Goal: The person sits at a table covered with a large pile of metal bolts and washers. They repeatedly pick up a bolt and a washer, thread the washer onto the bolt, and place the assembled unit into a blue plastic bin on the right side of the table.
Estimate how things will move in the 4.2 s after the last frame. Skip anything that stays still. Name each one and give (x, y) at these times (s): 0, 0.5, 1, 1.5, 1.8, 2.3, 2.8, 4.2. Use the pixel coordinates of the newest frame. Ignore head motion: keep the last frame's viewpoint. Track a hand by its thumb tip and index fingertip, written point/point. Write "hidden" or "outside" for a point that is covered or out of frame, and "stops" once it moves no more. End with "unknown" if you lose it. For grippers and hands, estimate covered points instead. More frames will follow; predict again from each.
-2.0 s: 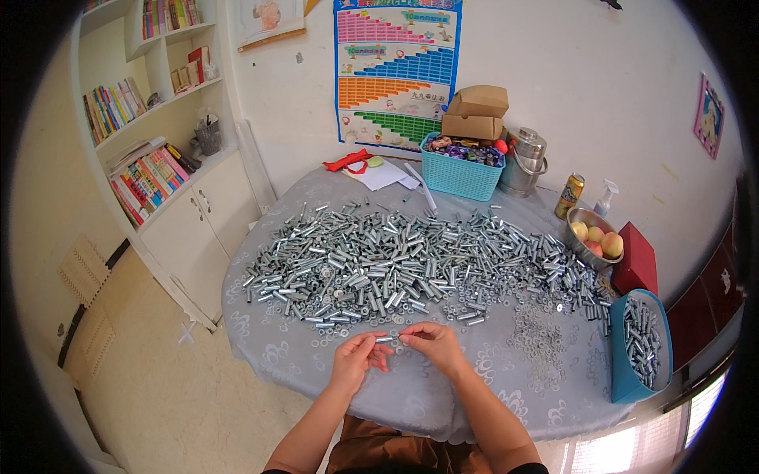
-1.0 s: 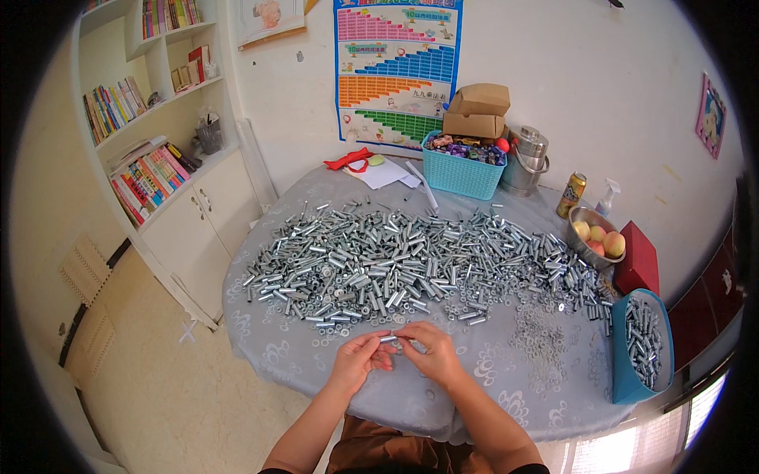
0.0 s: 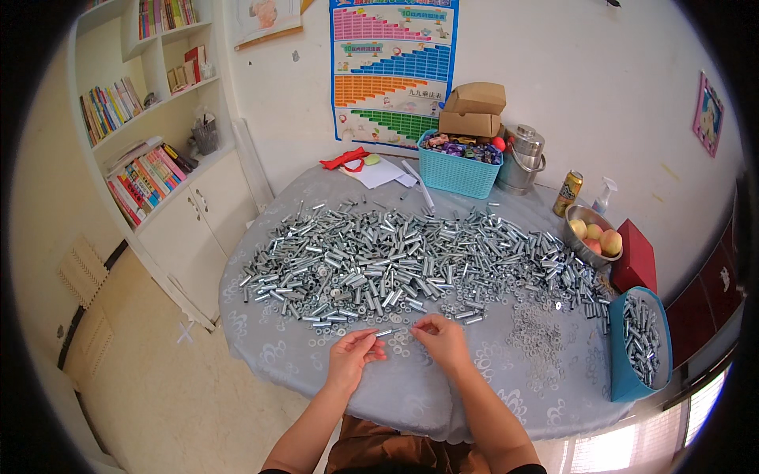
small hex nut: hidden hidden (422, 321) (398, 330) hidden hidden hidden hidden

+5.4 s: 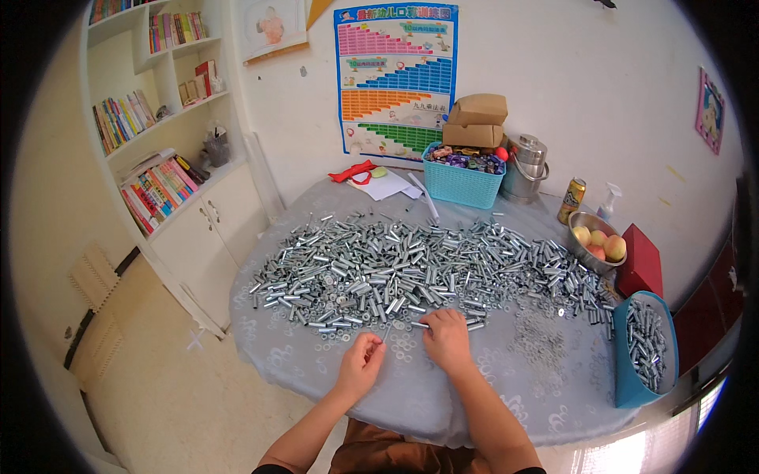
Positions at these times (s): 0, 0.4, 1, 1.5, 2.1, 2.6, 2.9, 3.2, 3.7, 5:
metal bolt sleeve: (420, 325) (420, 323) (397, 335) hidden hidden hidden hidden hidden hidden hidden
right hand: (426, 330)/(425, 320) (422, 332)/(424, 324) (397, 345)/(399, 336) (405, 340)/(403, 331) (409, 345)/(412, 338) (407, 338)/(407, 332) (403, 341)/(405, 335) (409, 333)/(408, 329) (403, 340)/(404, 335) (407, 331)/(408, 319)

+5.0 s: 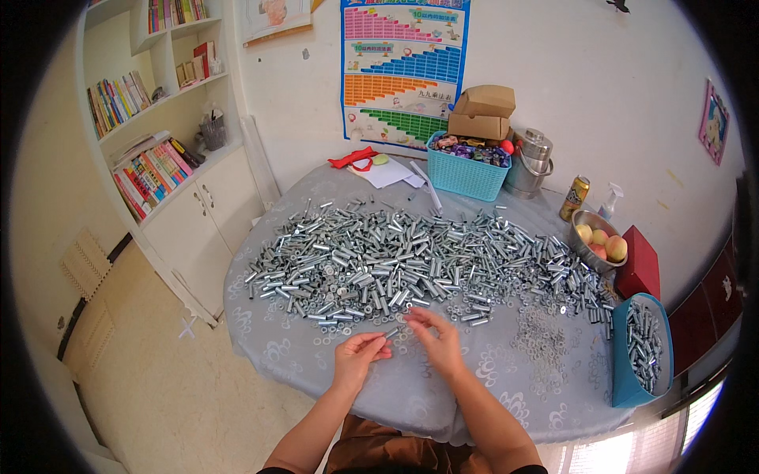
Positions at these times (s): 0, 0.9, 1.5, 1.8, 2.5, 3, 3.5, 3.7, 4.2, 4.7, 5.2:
right hand: (410, 325)/(411, 313) (411, 332)/(407, 320) (419, 322)/(409, 332) (416, 326)/(407, 331) (402, 342)/(398, 331) (489, 302)/(489, 293) (425, 321)/(422, 309) (423, 321)/(420, 311) (427, 320)/(427, 316) (425, 321)/(427, 313) (418, 326)/(418, 313)

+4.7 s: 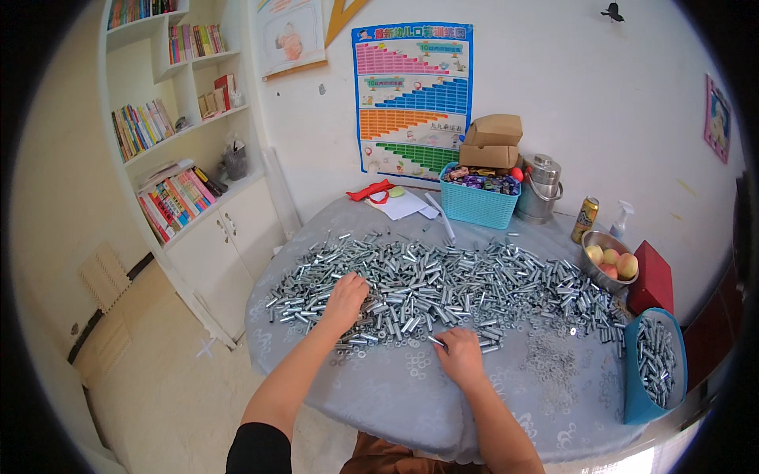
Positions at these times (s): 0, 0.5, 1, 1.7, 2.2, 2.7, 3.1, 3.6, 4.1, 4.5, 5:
small metal washer: hidden hidden hidden hidden (428, 363) (420, 352) (415, 352) hidden hidden hidden hidden
left hand: (363, 297)/(366, 292) (393, 353)/(394, 351) (395, 357)/(395, 356) (399, 358)/(406, 349) (395, 355)/(401, 346) (398, 358)/(406, 352) (394, 355)/(403, 352) (391, 352)/(398, 349) (396, 355)/(403, 352) (396, 356)/(404, 354) (387, 351)/(397, 351)
right hand: (438, 345)/(440, 338) (431, 350)/(431, 338) (432, 353)/(426, 343) (425, 355)/(426, 344) (430, 363)/(434, 356) (424, 353)/(425, 348) (419, 359)/(417, 348) (433, 355)/(436, 350) (424, 351)/(423, 349) (424, 348)/(422, 348) (430, 351)/(431, 341)

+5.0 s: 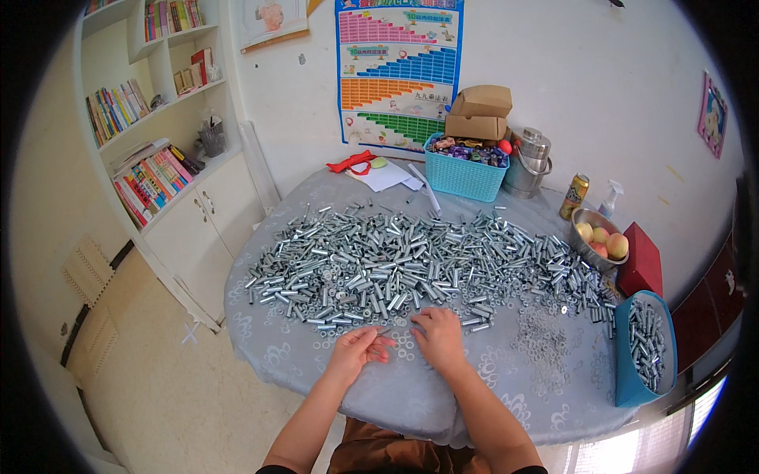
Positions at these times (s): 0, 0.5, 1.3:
right hand: (417, 330)/(417, 320) (413, 331)/(412, 319) (415, 325)/(405, 330)

